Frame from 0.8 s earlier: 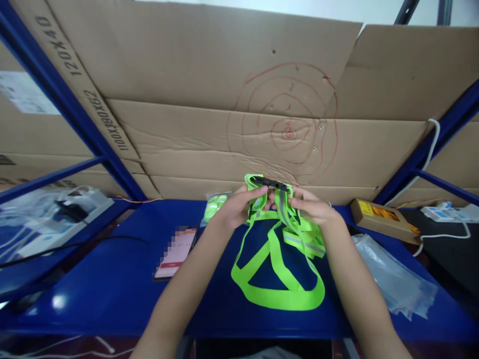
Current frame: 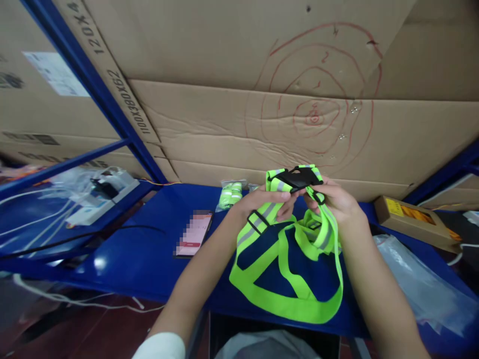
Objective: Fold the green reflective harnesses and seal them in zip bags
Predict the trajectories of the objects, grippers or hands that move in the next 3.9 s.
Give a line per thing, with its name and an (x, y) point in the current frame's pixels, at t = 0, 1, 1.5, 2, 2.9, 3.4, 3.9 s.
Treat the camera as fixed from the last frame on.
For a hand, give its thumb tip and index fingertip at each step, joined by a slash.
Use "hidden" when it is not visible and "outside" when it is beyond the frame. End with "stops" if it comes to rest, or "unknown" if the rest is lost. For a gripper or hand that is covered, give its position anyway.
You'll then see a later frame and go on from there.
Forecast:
green reflective harness: (288, 239) (291, 225) (284, 227) (286, 263) (292, 273) (320, 246) (313, 242)
left hand: (292, 200)/(303, 199) (299, 185)/(299, 182) (300, 195)/(295, 177) (293, 237)/(296, 235) (299, 244)/(310, 241) (275, 298)/(284, 300) (234, 274)/(227, 280)
right hand: (310, 189)/(306, 185) (302, 181)/(301, 170) (292, 181)/(290, 172) (292, 219)/(290, 216) (300, 224)/(305, 211) (358, 197)/(372, 189) (347, 196)/(356, 189)

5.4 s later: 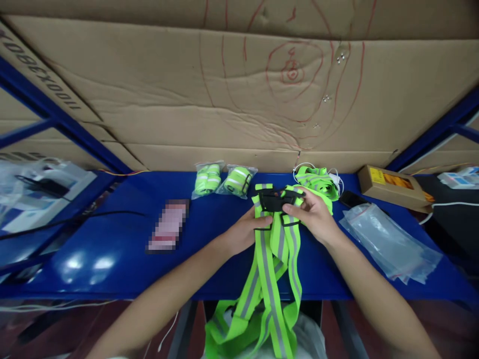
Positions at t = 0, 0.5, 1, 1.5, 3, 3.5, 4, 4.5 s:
left hand: (278, 221)/(280, 211) (277, 229)/(279, 221) (274, 237)/(283, 229) (271, 239)/(282, 233) (271, 231)/(284, 224) (278, 238)/(288, 240) (279, 252)/(296, 247) (256, 203)/(277, 223)
right hand: (283, 207)/(284, 195) (271, 215)/(265, 207) (273, 213)/(271, 199) (275, 215)/(269, 205) (281, 212)/(277, 199) (279, 200)/(277, 201) (275, 212)/(273, 206) (272, 218)/(263, 211)

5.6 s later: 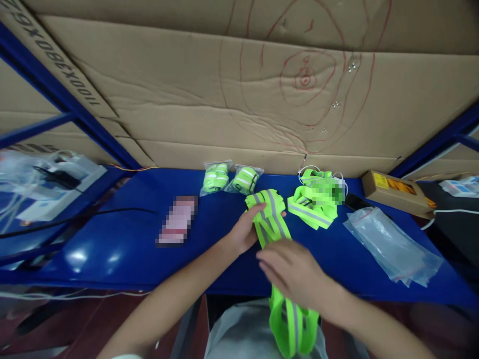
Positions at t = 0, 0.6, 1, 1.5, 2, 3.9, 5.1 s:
green reflective harness: (275, 239) (276, 235) (275, 230) (263, 226) (273, 253) (271, 257) (285, 228)
left hand: (267, 205)/(277, 204) (253, 193)/(263, 190) (254, 194)/(260, 189) (247, 187)/(256, 183) (267, 221)/(277, 209) (287, 232)/(288, 225) (292, 246)/(299, 230)
right hand: (269, 255)/(259, 250) (289, 245)/(289, 230) (301, 238)/(292, 233) (285, 273)/(271, 252) (279, 224)/(283, 188) (268, 233)/(260, 210) (287, 204)/(286, 193)

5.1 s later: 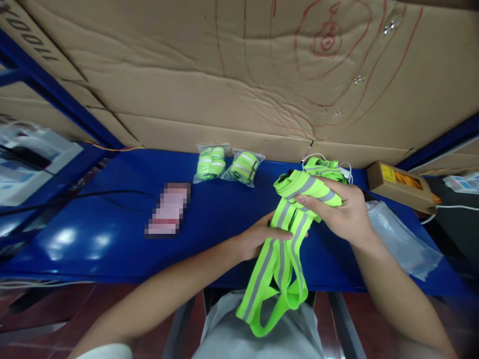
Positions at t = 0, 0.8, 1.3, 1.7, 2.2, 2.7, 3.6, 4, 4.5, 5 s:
green reflective harness: (292, 224) (275, 238) (283, 237) (275, 233) (277, 225) (278, 229) (268, 216) (271, 223) (280, 235) (279, 237)
left hand: (299, 243)/(304, 225) (288, 209)/(292, 214) (292, 227)/(291, 209) (279, 216)/(288, 208) (286, 234)/(282, 193) (289, 232)/(290, 198) (274, 203)/(274, 198) (276, 212)/(278, 191) (293, 236)/(290, 205) (290, 244)/(285, 195)
right hand: (297, 198)/(296, 185) (291, 218)/(273, 202) (289, 219)/(285, 201) (292, 223)/(278, 214) (287, 225)/(286, 197) (291, 215)/(290, 198) (275, 226)/(287, 235) (273, 236)/(286, 245) (296, 237)/(283, 201) (280, 228)/(274, 216)

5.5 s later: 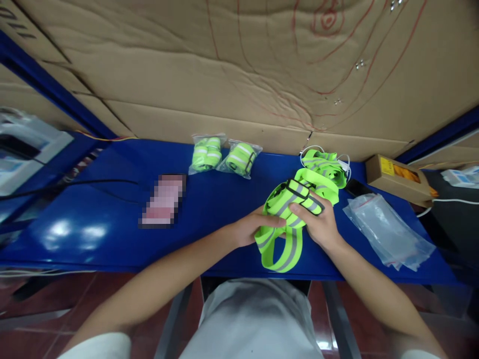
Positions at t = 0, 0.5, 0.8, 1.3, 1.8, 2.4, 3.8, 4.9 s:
green reflective harness: (287, 214) (292, 207) (291, 209) (288, 211) (276, 221) (272, 214) (280, 220) (276, 217)
left hand: (287, 227)/(295, 208) (277, 225)/(287, 199) (288, 234)/(286, 199) (293, 235)/(290, 232) (275, 254)/(291, 223) (279, 221)/(287, 206) (280, 224)/(292, 204) (279, 214)/(281, 189)
right hand: (290, 206)/(291, 201) (299, 194)/(294, 188) (295, 196)/(291, 191) (289, 209)/(291, 196) (289, 228)/(273, 216) (288, 249)/(273, 216) (282, 204)/(276, 196) (273, 216)/(274, 196)

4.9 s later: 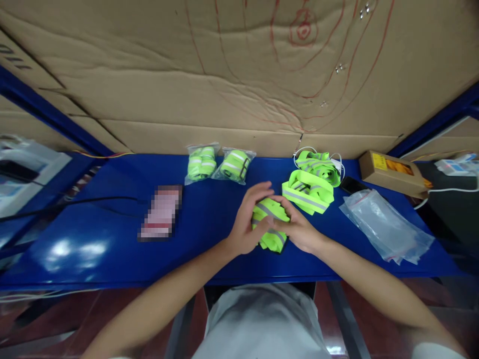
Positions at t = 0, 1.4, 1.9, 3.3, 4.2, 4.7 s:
green reflective harness: (271, 221) (278, 217) (275, 214) (270, 207) (277, 218) (282, 226)
clear plastic zip bag: (386, 225) (386, 225) (386, 225) (383, 219) (356, 187) (339, 198)
left hand: (273, 218)/(274, 194) (283, 227)/(286, 206) (286, 230)/(275, 200) (277, 209)/(276, 197) (287, 226)/(286, 208) (290, 236)/(290, 215)
right hand: (268, 220)/(269, 200) (277, 218)/(276, 192) (281, 202)/(282, 192) (353, 196)/(366, 209) (341, 205)/(345, 207) (320, 204)/(322, 199)

